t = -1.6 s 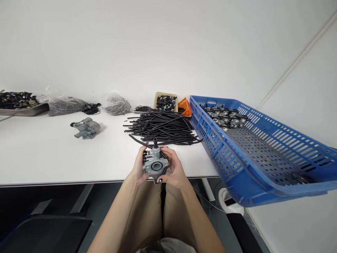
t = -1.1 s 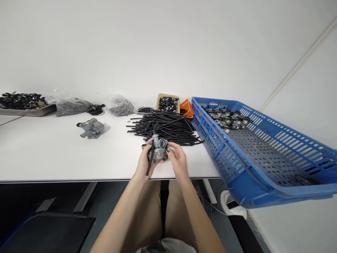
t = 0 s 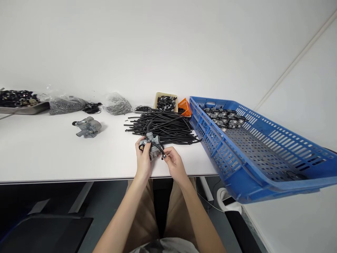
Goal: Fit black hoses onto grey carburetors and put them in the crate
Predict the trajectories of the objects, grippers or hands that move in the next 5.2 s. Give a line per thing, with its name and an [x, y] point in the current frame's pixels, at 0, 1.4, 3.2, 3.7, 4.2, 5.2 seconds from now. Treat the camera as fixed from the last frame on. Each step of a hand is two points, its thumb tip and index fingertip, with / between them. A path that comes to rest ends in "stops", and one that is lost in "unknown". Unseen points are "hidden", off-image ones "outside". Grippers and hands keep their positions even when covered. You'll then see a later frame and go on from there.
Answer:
grey carburetor with black hoses: [152, 147] [154, 147] [192, 167] [254, 120] hidden hidden
left hand: [151, 142]/[145, 138] [151, 143]/[147, 139] [151, 143]/[157, 138] [155, 144]/[162, 146] [158, 147]/[163, 150] [164, 151]/[167, 154]
right hand: [163, 154]/[162, 155] [163, 156]/[165, 146] [182, 173]/[194, 153] [252, 125]/[256, 112] unknown

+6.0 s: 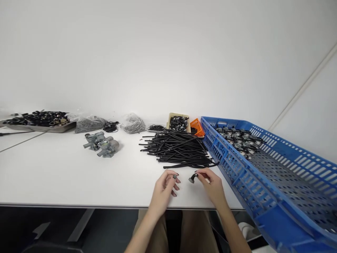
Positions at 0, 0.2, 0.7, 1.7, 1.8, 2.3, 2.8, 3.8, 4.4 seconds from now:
grey carburetor: [108, 147] [108, 147] [107, 146] [183, 177] [184, 176] [193, 172] [195, 174] stops
metal cap with short curved black hose: [193, 178] [185, 173] [185, 173] [191, 173] [193, 173] [215, 168] [207, 167] stops
left hand: [176, 176]/[176, 177] [131, 164]/[130, 162] [107, 154]/[102, 157] [187, 169]/[180, 175] [189, 169]/[182, 173] [197, 177]/[197, 159] [200, 184]/[198, 162] [199, 183]/[197, 169] [199, 184]/[198, 170]
right hand: [196, 175]/[194, 177] [192, 180]/[189, 175] [193, 180]/[188, 175] [188, 173]/[186, 172] [190, 172]/[189, 171] [215, 168]/[218, 168] [203, 171]/[207, 161] [204, 171]/[199, 169] [203, 172]/[200, 170]

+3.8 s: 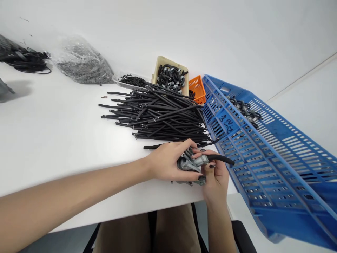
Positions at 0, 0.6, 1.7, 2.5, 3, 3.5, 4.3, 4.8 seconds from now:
metal cap with short curved black hose: [217, 158] [218, 158] [220, 161] [220, 162] [220, 163] [219, 160] [219, 165] [219, 161]
right hand: [210, 161]/[199, 154] [208, 162]/[201, 155] [212, 164]/[204, 157] stops

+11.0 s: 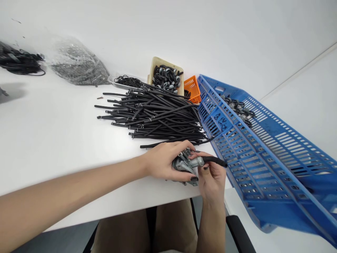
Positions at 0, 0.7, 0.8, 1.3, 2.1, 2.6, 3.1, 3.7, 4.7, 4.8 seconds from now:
right hand: [204, 163]/[195, 156] [205, 163]/[194, 156] [205, 163]/[194, 156] [199, 165]/[197, 160] [203, 164]/[202, 158] [202, 162]/[203, 155] [200, 163]/[203, 158] [199, 162]/[201, 156] stops

